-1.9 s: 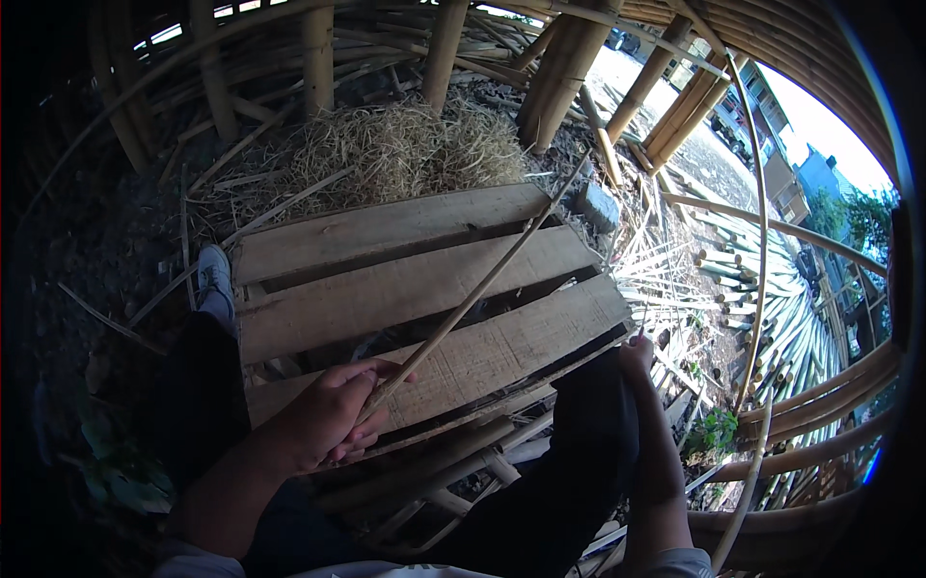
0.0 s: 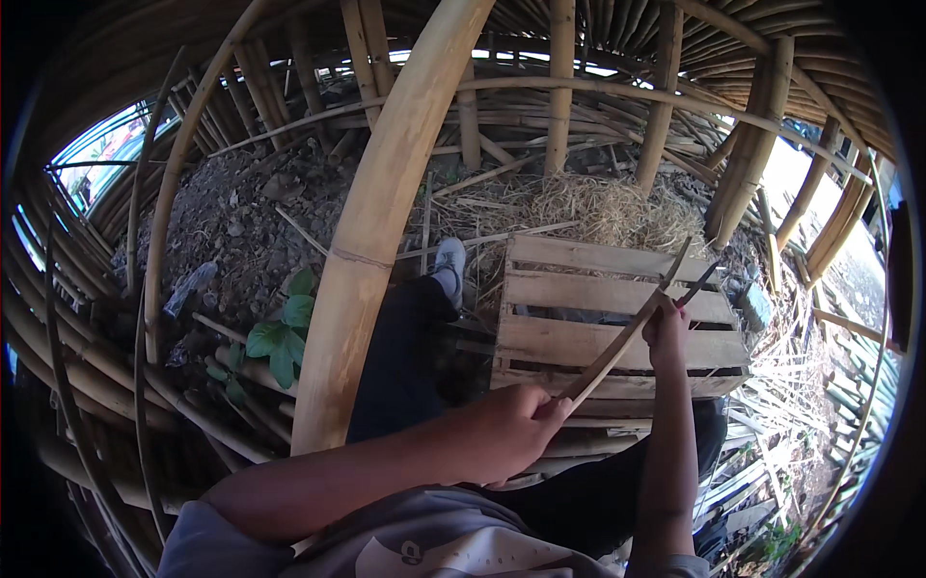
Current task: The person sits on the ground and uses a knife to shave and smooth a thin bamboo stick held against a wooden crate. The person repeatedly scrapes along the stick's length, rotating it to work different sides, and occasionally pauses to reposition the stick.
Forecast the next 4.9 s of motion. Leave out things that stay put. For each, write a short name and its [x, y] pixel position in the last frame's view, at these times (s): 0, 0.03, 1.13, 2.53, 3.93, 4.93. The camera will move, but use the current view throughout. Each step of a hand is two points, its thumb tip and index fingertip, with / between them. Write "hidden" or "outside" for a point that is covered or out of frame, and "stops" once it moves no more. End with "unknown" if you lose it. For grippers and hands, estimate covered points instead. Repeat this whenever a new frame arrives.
thin bamboo stick: [634, 327] [628, 328] [584, 355] [609, 321] [626, 321] [624, 319]
knife with pink handle: [687, 296] [684, 294] [637, 307] [641, 312] [586, 320] [592, 316]
left hand: [577, 394]/[555, 429] [549, 404]/[528, 438] [485, 494]/[481, 460] [506, 359]/[506, 347] [518, 352]/[524, 341] [522, 351]/[526, 343]
right hand: [656, 291]/[659, 310] [652, 290]/[655, 309] [601, 312]/[607, 334] [627, 318]/[637, 335] [598, 322]/[601, 330] [593, 324]/[596, 329]

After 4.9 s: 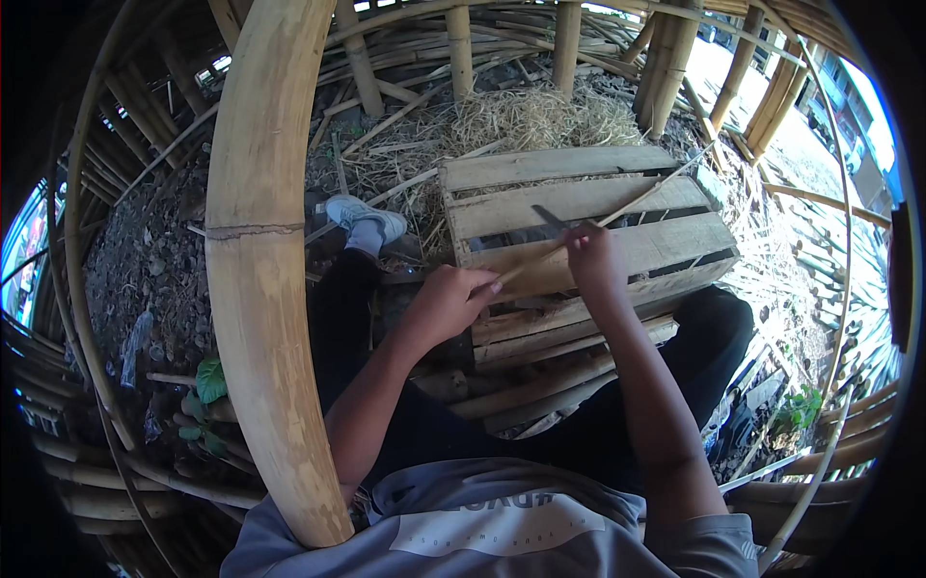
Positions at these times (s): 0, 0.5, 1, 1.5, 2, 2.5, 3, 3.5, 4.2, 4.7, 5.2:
thin bamboo stick: [603, 223] [597, 228] [587, 235] [587, 235] [593, 231] [618, 217] [609, 238] [615, 243] [609, 246] stops
knife with pink handle: [563, 228] [541, 244] [538, 245] [538, 246] [534, 245] [530, 244] [560, 258] [558, 270] [572, 262] [538, 279] [559, 267]
left hand: [500, 289]/[500, 278] [480, 270]/[484, 262] [362, 256]/[358, 247] [392, 204]/[384, 221] [493, 313]/[485, 270] [495, 285]/[495, 255] [495, 327]/[499, 304] [488, 347]/[468, 354] [493, 334]/[470, 345] stops
right hand: [568, 236]/[572, 242] [537, 254]/[557, 247] [532, 258]/[551, 251] [531, 256]/[550, 250] [528, 257]/[549, 252] [523, 256]/[541, 252] [562, 268]/[570, 256] [569, 281]/[578, 270] [577, 271]/[588, 295] [564, 275]/[571, 299] [576, 267]/[584, 290]

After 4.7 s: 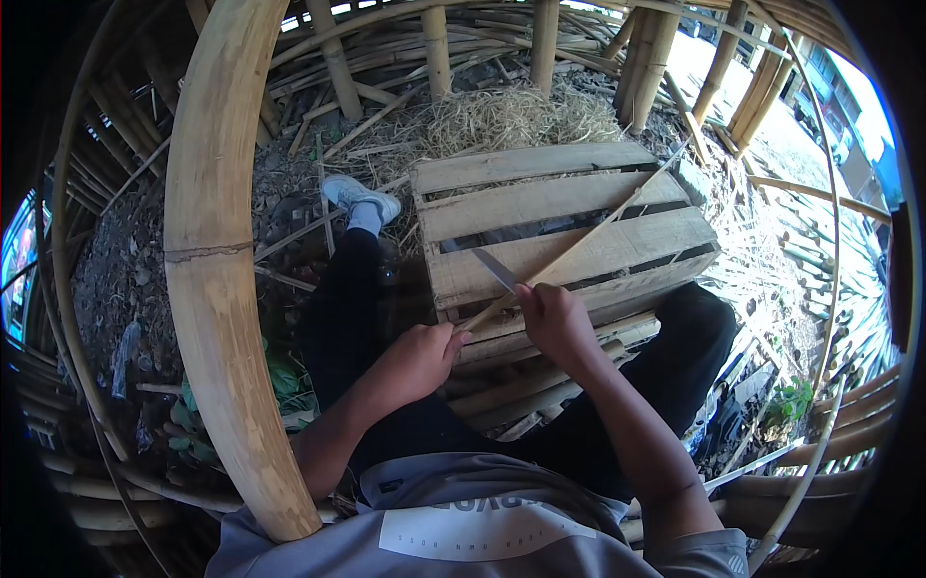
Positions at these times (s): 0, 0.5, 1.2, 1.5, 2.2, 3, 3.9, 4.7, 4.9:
knife with pink handle: [508, 280] [530, 266] [510, 280] [513, 281] [523, 272] [520, 278] [544, 260] [533, 256] [506, 278]
right hand: [534, 275]/[544, 299] [546, 266]/[557, 290] [520, 286]/[533, 307] [522, 280]/[535, 303] [533, 283]/[544, 306] [523, 294]/[534, 315] [549, 264]/[559, 288] [523, 275]/[535, 300] [520, 278]/[532, 302]

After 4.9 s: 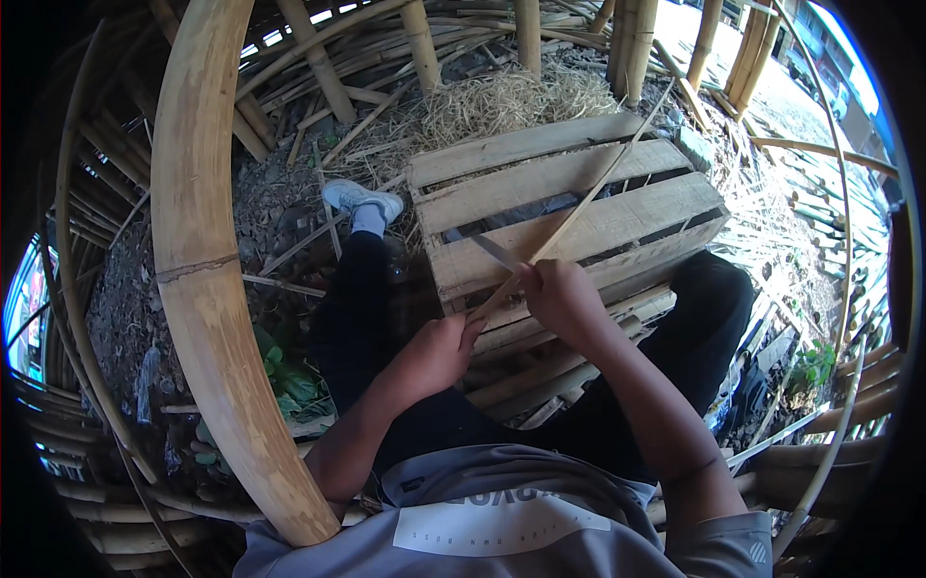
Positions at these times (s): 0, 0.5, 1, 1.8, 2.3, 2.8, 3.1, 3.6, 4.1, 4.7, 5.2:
thin bamboo stick: [577, 211] [582, 221] [581, 218] [581, 223] [583, 228] [572, 215] [576, 216] [575, 216] [580, 231] [587, 227] [589, 226]
knife with pink handle: [512, 263] [519, 270] [516, 267] [546, 253] [556, 252] [563, 234] [577, 227] [555, 244] [577, 226] [577, 227] [575, 236]
left hand: [480, 325]/[468, 339] [484, 333]/[465, 345] [482, 334]/[463, 343] [483, 335]/[471, 351] [487, 353]/[471, 357] [461, 324]/[446, 327] [468, 324]/[449, 331] [468, 326]/[446, 333] [470, 328]/[448, 336] [472, 319]/[450, 330] [479, 329]/[459, 346]
right hand: [526, 262]/[541, 285] [534, 265]/[550, 292] [530, 266]/[545, 291] [552, 267]/[556, 285] [551, 265]/[567, 298] [578, 248]/[577, 258] [583, 227]/[594, 252] [566, 244]/[581, 268] [574, 234]/[586, 266] [573, 239]/[583, 269] [573, 244]/[584, 273]

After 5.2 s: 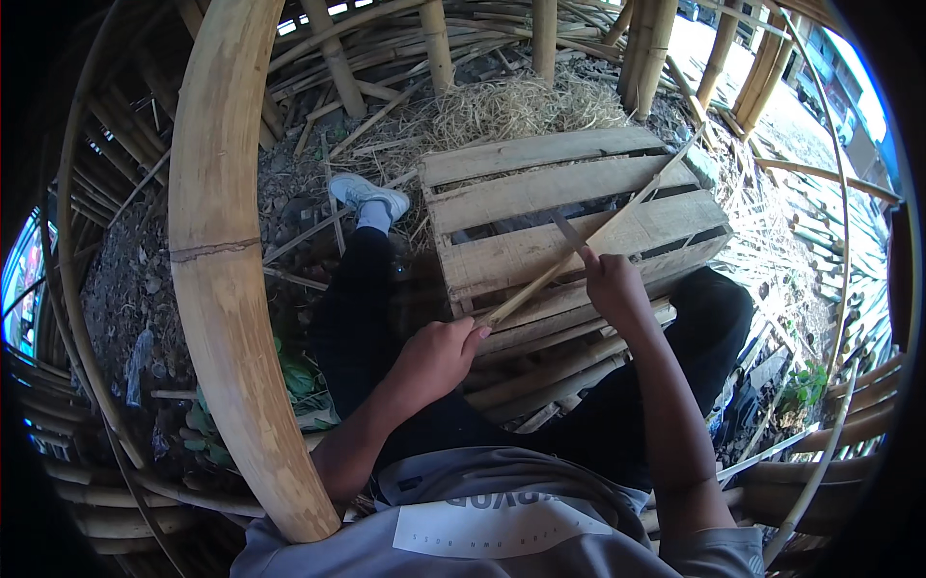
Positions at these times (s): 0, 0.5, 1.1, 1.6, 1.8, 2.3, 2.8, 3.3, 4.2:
knife with pink handle: [580, 246] [569, 252] [578, 247] [547, 268] [566, 252] [569, 253] [562, 256] [541, 267] [538, 281]
left hand: [482, 333]/[461, 349] [485, 333]/[463, 348] [487, 333]/[469, 345] [499, 328]/[480, 338] stops
right hand: [578, 254]/[586, 283] [577, 254]/[585, 284] [571, 262]/[581, 291] [562, 268]/[574, 298] [562, 265]/[575, 294] [573, 263]/[584, 290] [564, 264]/[573, 290] [551, 271]/[562, 301] [560, 280]/[564, 306]

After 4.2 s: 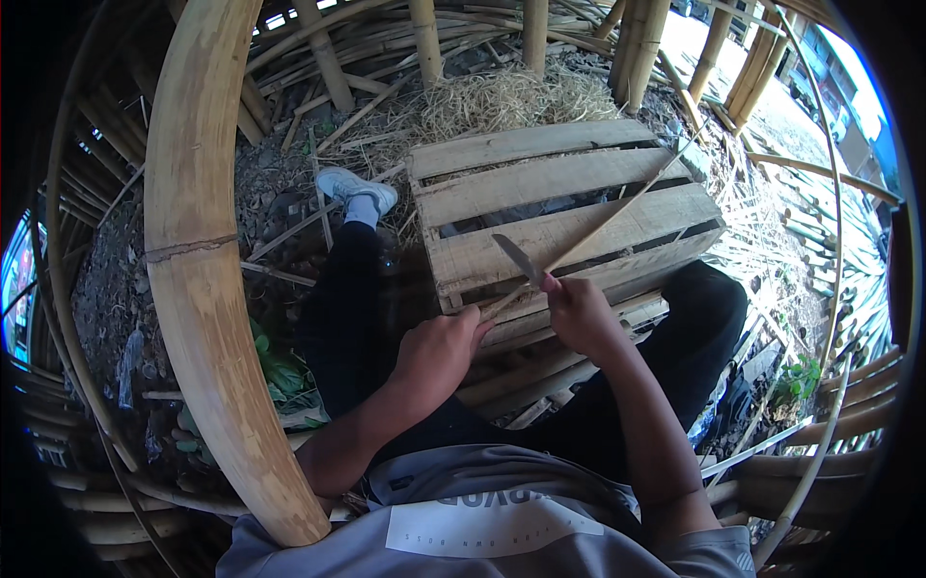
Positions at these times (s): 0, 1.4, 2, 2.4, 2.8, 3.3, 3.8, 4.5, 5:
thin bamboo stick: [590, 234] [588, 240] [588, 233] [575, 239] [562, 228] [557, 233] [563, 231] [585, 235] [575, 233]
knife with pink handle: [534, 273] [504, 285] [527, 262] [494, 279] [517, 266] [509, 263] [507, 270] [512, 280] [517, 279]
left hand: [490, 325]/[468, 330] [491, 321]/[471, 328] [489, 319]/[468, 325] [472, 329]/[462, 341] [454, 319]/[452, 322] [458, 325]/[451, 314] [467, 329]/[460, 317] [468, 332]/[464, 320] [475, 330]/[470, 320]
right hand: [557, 272]/[560, 299] [523, 289]/[527, 317] [515, 288]/[520, 317] [499, 285]/[511, 309] [520, 278]/[527, 305] [535, 262]/[541, 302] [536, 263]/[540, 301] [528, 277]/[532, 312] [546, 270]/[547, 301]

